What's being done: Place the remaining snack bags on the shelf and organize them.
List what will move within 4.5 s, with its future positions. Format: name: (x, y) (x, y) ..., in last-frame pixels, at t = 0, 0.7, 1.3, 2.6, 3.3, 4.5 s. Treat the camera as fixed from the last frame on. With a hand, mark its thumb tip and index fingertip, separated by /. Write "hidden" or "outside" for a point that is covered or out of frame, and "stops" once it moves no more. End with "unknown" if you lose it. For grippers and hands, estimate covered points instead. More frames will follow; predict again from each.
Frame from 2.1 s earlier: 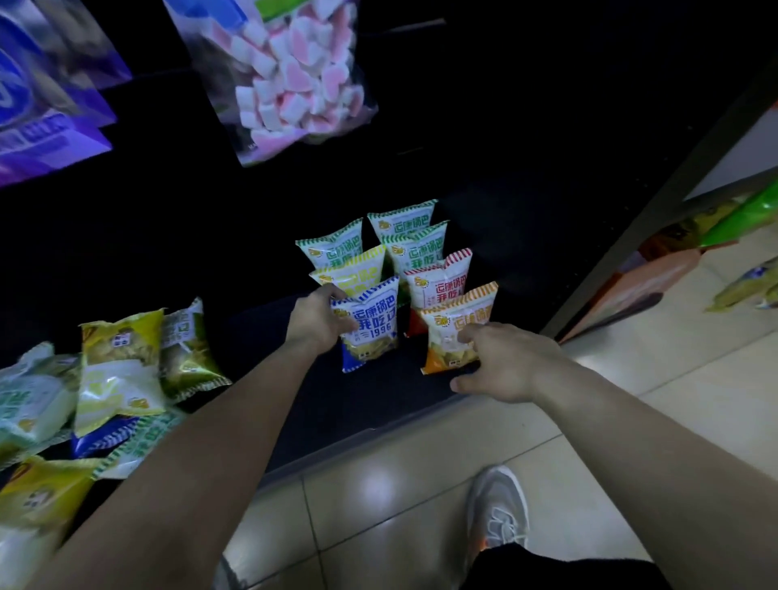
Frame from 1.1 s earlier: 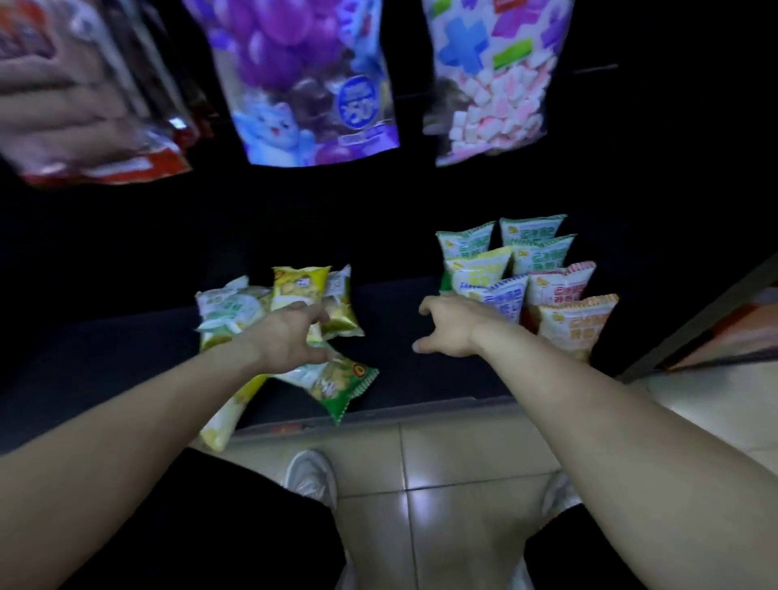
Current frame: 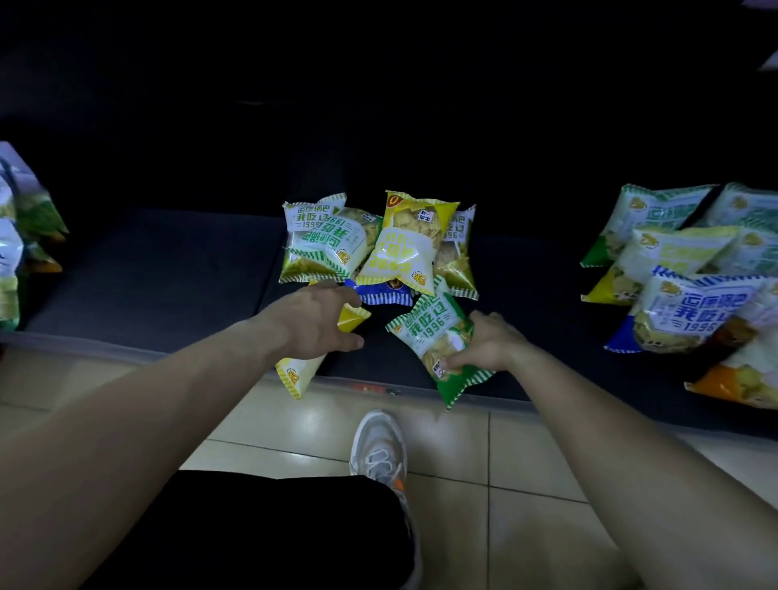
green and white snack bag: (440, 341) (736, 371) (704, 363) (688, 365) stops
yellow and white snack bag: (408, 241) (408, 241) (408, 241) (408, 241) (408, 241) (506, 275)
left hand: (364, 340)/(360, 298) (660, 371)/(630, 267) (697, 381)/(690, 282) (670, 340)/(665, 266) (376, 317)/(365, 270) (465, 276)/(465, 178)
right hand: (441, 367)/(463, 334) (755, 471)/(755, 322) outside outside (462, 315)/(470, 280) (541, 294)/(525, 230)

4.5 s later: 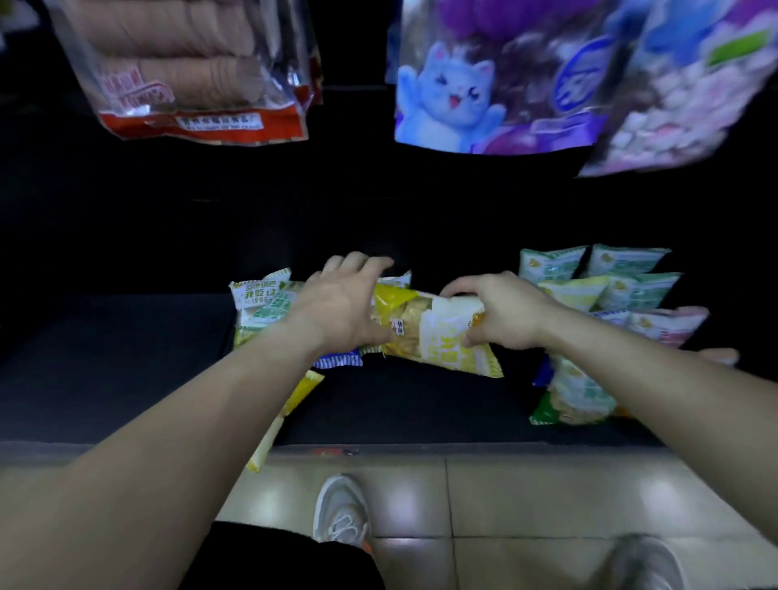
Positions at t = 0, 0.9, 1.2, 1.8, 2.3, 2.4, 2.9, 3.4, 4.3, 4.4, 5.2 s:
yellow and white snack bag: (434, 331) (592, 357) (577, 373) (474, 293) (481, 279) (480, 271) stops
olive-gold and white snack bag: (396, 281) (396, 281) (396, 281) (396, 281) (396, 281) (396, 281) (396, 281) (383, 310) (397, 314) (410, 319) (491, 329)
left hand: (396, 336)/(389, 257) (593, 387)/(566, 320) (576, 394)/(567, 321) (477, 303)/(460, 254) (479, 286)/(465, 249) (479, 284)/(464, 244) (410, 315)/(387, 286) (332, 345)/(321, 312) (340, 327)/(328, 293) (361, 323)/(341, 281) (492, 344)/(466, 285)
right hand: (460, 344)/(442, 294) (641, 375)/(636, 315) (604, 381)/(599, 322) (593, 331)/(600, 290) (566, 332)/(565, 311) (565, 334)/(565, 314) (513, 334)/(511, 303) (393, 336)/(404, 310) (407, 348)/(422, 304) (427, 358)/(437, 302) (600, 359)/(607, 312)

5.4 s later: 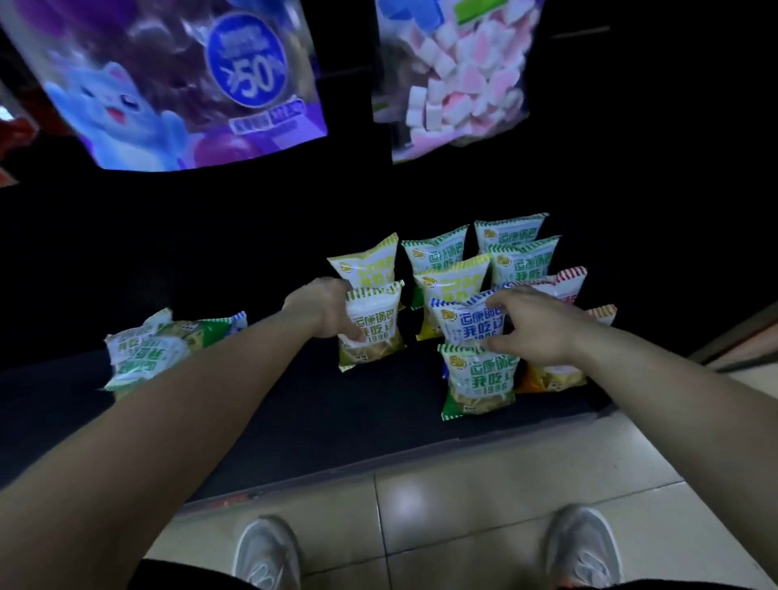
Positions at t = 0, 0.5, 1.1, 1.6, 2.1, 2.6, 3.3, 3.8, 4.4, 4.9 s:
olive-gold and white snack bag: (371, 324) (382, 320) (378, 307) stops
yellow and white snack bag: (161, 476) (161, 476) (161, 476) (161, 476) (161, 476) (145, 472) (188, 422) (312, 396) (380, 418) (372, 369)
left hand: (368, 339)/(348, 285) (376, 323)/(357, 280) (367, 307)/(353, 264) (141, 435)/(122, 386) (48, 521)/(39, 469) (59, 509)/(50, 465) (106, 493)/(115, 407) (285, 461)/(276, 389) (378, 419)/(373, 332) (355, 405)/(343, 328)
right hand: (475, 342)/(485, 295) (474, 348)/(476, 308) (441, 340)/(446, 298) (297, 384)/(304, 335) (146, 464)/(185, 419) (126, 476)/(190, 434) (190, 459)/(207, 372) (334, 434)/(366, 289) (409, 451)/(399, 359) (419, 405)/(432, 319)

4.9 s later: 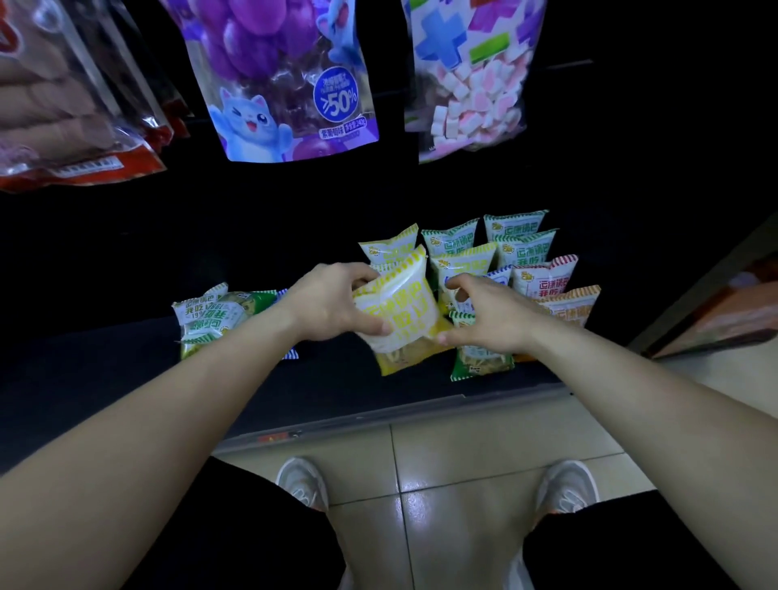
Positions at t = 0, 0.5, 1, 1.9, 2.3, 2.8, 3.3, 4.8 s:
yellow and white snack bag: (401, 311) (387, 328) (416, 324) (415, 317) stops
blue and white snack bag: (280, 304) (280, 304) (280, 304) (280, 304) (280, 304) (265, 333) (296, 323) (419, 359)
left hand: (390, 331)/(380, 282) (388, 333)/(375, 288) (412, 328)/(404, 294) (292, 333)/(284, 301) (199, 364)/(184, 329) (191, 370)/(180, 341) (207, 357)/(198, 329) (411, 359)/(406, 327)
right hand: (435, 336)/(446, 279) (477, 339)/(486, 302) (486, 352)/(498, 321) (363, 346)/(372, 315) (279, 365)/(291, 339) (255, 337)/(286, 328) (306, 340)/(314, 324) (477, 326)/(478, 297)

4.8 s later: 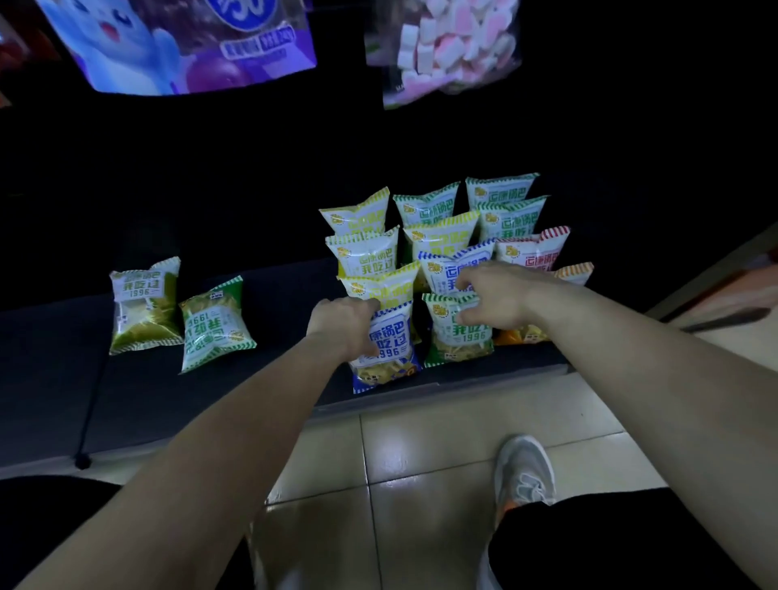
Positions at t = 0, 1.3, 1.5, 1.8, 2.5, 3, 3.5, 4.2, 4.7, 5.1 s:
green and white snack bag: (214, 325) (214, 325) (200, 325) (200, 329) (229, 365) (315, 303) (353, 312) (309, 334) (242, 286) (286, 252)
left hand: (378, 348)/(372, 311) (125, 395)/(119, 363) (118, 384)/(112, 357) (123, 382)/(120, 358) (204, 389)/(216, 289) (303, 340)/(282, 275) (348, 336)/(328, 281) (300, 347)/(289, 278) (237, 292)/(222, 247) (280, 259)/(265, 223)
right hand: (452, 314)/(455, 278) (217, 349)/(231, 316) (202, 336)/(234, 319) (198, 351)/(219, 341) (263, 371)/(244, 307) (352, 332)/(369, 222) (364, 326)/(366, 254) (296, 342)/(295, 270) (325, 254)/(342, 212) (349, 266)/(361, 234)

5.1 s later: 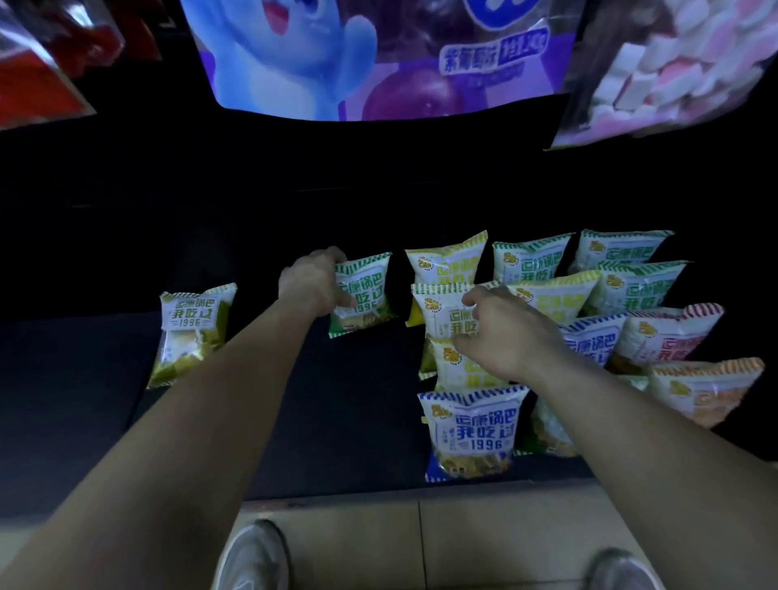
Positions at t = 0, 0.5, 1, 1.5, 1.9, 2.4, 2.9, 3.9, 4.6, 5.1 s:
olive-gold and white snack bag: (191, 333) (191, 333) (191, 333) (191, 333) (187, 339) (172, 352) (262, 404) (370, 349) (375, 343) (379, 350)
left hand: (355, 303)/(340, 258) (361, 291)/(350, 244) (182, 395)/(168, 337) (64, 439)/(45, 389) (97, 419)/(79, 380) (95, 410)/(73, 359) (209, 493)/(207, 394) (358, 366)/(345, 306) (371, 331)/(348, 275) (493, 453)/(481, 365)
right hand: (452, 332)/(465, 290) (442, 336)/(452, 300) (323, 379)/(336, 328) (177, 397)/(205, 362) (174, 359)/(220, 340) (194, 399)/(215, 345) (321, 490)/(321, 351) (473, 399)/(479, 337) (499, 392)/(504, 332) (623, 448)/(595, 361)

